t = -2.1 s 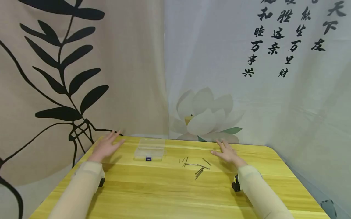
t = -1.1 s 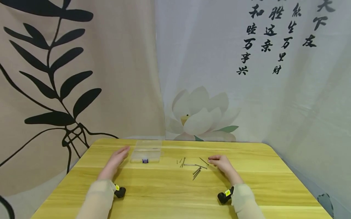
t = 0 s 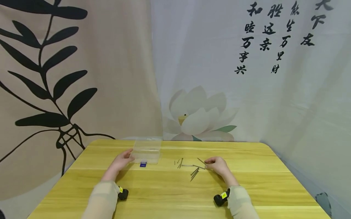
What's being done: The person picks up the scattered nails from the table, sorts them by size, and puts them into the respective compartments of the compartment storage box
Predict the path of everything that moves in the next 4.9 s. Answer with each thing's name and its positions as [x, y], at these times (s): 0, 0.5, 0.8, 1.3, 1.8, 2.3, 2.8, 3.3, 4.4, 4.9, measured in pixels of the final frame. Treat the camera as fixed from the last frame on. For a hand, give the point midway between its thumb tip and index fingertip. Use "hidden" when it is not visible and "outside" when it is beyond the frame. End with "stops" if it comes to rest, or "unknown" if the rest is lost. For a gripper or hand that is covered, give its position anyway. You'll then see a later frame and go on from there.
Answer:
clear plastic compartment box with blue latch: [146, 156] [146, 157] [146, 157] [146, 156] [146, 156] [143, 157] [136, 158] [132, 158] stops
long metal nail: [201, 161] [201, 161] [199, 162] [200, 162] [200, 162] [200, 162] [200, 162] [201, 163] [201, 156] [196, 154]
left hand: [130, 153] [130, 155] [130, 155] [130, 155] [130, 155] [126, 156] [119, 157] [115, 158] stops
right hand: [202, 164] [202, 164] [202, 165] [203, 164] [203, 163] [203, 163] [203, 163] [203, 163] [202, 156] [198, 155]

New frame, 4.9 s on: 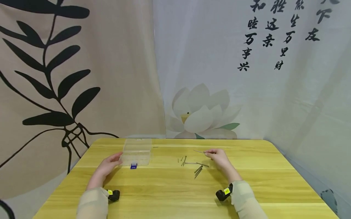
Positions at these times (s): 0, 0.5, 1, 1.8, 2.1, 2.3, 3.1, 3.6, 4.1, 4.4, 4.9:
long metal nail: [199, 152] [182, 146] [166, 143] [146, 147] [143, 152] [143, 154] [143, 155] hidden hidden hidden hidden
right hand: [201, 153] [185, 146] [168, 142] [148, 147] [145, 151] [145, 153] [165, 145] [193, 152] [204, 157] [205, 162] [204, 165]

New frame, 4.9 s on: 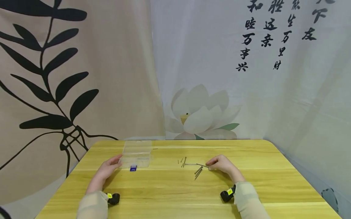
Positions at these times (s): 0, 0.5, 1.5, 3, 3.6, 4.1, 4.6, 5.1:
long metal nail: [203, 165] [202, 165] [203, 164] [205, 151] [195, 152] [183, 149] [169, 147] [160, 146]
right hand: [204, 166] [204, 166] [206, 164] [208, 150] [196, 151] [185, 149] [171, 147] [163, 145]

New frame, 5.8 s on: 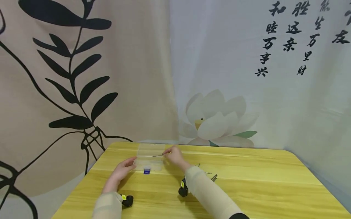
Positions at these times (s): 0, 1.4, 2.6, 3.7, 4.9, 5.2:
long metal nail: [213, 178] [213, 178] [212, 177] [212, 178] [220, 161] [221, 159]
right hand: [160, 155] [200, 157] [213, 173] [213, 173] [221, 157] [224, 155]

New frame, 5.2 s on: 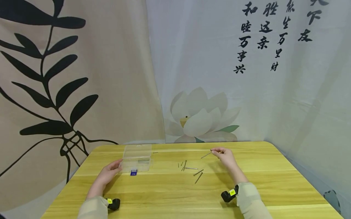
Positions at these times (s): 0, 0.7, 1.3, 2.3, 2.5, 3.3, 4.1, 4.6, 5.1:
long metal nail: [206, 155] [182, 151] [161, 151] [145, 156] [145, 157] [143, 160] hidden hidden hidden
right hand: [208, 150] [184, 146] [162, 145] [146, 151] [145, 152] [147, 157] [190, 155] [198, 162] [198, 168]

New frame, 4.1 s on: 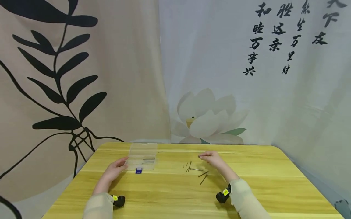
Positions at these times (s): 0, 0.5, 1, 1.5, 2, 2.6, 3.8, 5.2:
long dark metal nail: [203, 174] [203, 174] [203, 174] [203, 176] [203, 175] [203, 168] [201, 160] [157, 151]
right hand: [196, 156] [204, 164] [204, 170] [204, 173] [205, 172] [205, 166] [203, 159] [158, 149]

